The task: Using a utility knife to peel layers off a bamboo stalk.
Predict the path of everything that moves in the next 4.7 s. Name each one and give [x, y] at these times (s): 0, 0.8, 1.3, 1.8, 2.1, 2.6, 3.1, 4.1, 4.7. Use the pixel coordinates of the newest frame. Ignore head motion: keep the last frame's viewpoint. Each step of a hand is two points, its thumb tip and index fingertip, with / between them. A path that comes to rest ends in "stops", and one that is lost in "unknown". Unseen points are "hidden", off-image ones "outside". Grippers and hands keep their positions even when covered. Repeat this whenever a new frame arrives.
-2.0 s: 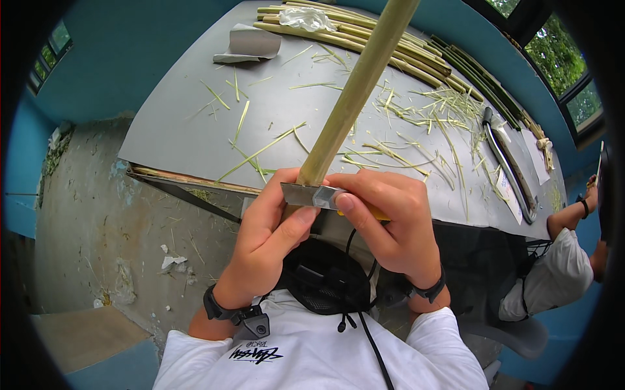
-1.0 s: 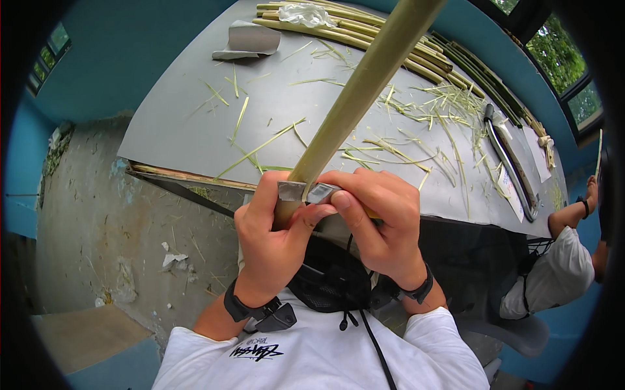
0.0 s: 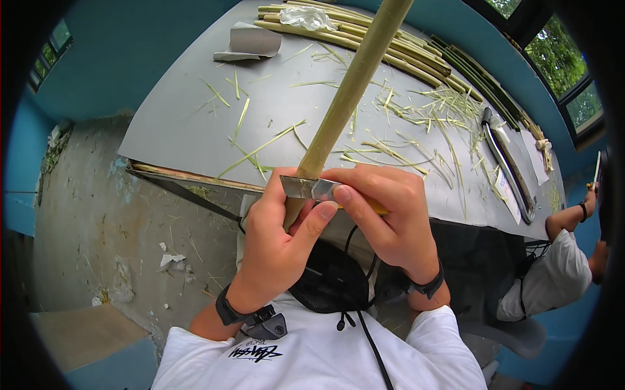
pale green bamboo stalk: [346, 100] [358, 101] [344, 106] [322, 102] [325, 104] [346, 105] [341, 112] [312, 114] [318, 116]
yellow utility knife: [338, 193] [337, 190] [443, 142] [377, 170] [373, 182] [383, 197] [380, 192] [423, 181] [354, 220]
left hand: [333, 202]/[313, 183] [332, 195]/[295, 203] [301, 204]/[293, 211] [326, 205]/[320, 202] [331, 205]/[326, 198] [338, 217]/[333, 190] [344, 226]/[335, 195] [321, 208]/[325, 185] [299, 190]/[326, 182]
right hand: [339, 191]/[328, 177] [338, 189]/[330, 169] [445, 135]/[429, 124] [383, 166]/[369, 169] [351, 195]/[358, 178] [336, 192]/[349, 182] [335, 190]/[349, 181] [378, 171]/[390, 163] [319, 214]/[334, 199]

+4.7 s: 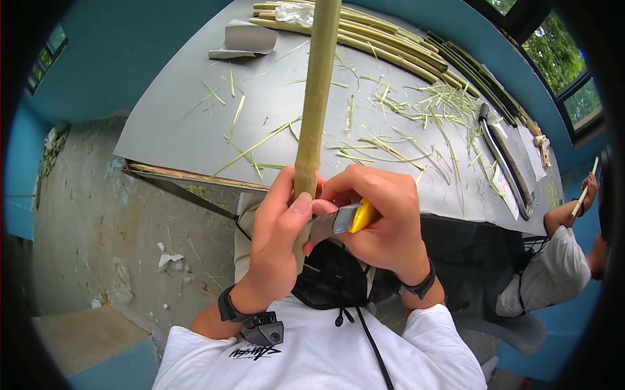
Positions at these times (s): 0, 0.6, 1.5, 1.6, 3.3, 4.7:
pale green bamboo stalk: [314, 113] [273, 116] [264, 114] [264, 114] [357, 99] [312, 102]
yellow utility knife: [352, 217] [400, 225] [353, 239] [351, 239] [344, 200] [438, 159]
left hand: [296, 188]/[323, 180] [283, 178]/[308, 183] [275, 179]/[308, 190] [274, 179]/[307, 189] [342, 213]/[316, 195] [325, 204]/[306, 216]
right hand: [317, 212]/[331, 197] [346, 224]/[363, 214] [325, 228]/[323, 213] [327, 229]/[324, 215] [345, 200]/[347, 196] [456, 144]/[423, 151]

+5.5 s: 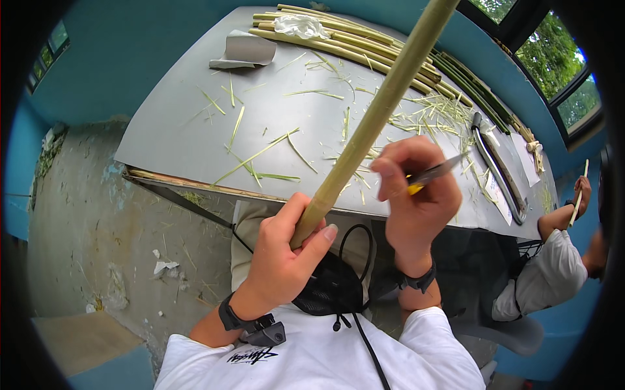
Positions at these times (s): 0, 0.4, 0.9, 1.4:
pale green bamboo stalk: [376, 115] [327, 117] [302, 119] [402, 161]
yellow utility knife: [425, 178] [439, 143] [388, 155] [382, 151]
left hand: [332, 233]/[317, 229] [308, 201]/[319, 203] [301, 192]/[314, 196] [289, 204]/[281, 198]
right hand: [370, 162]/[389, 154] [418, 132]/[420, 133] [375, 155]/[387, 149] [373, 163]/[384, 157]

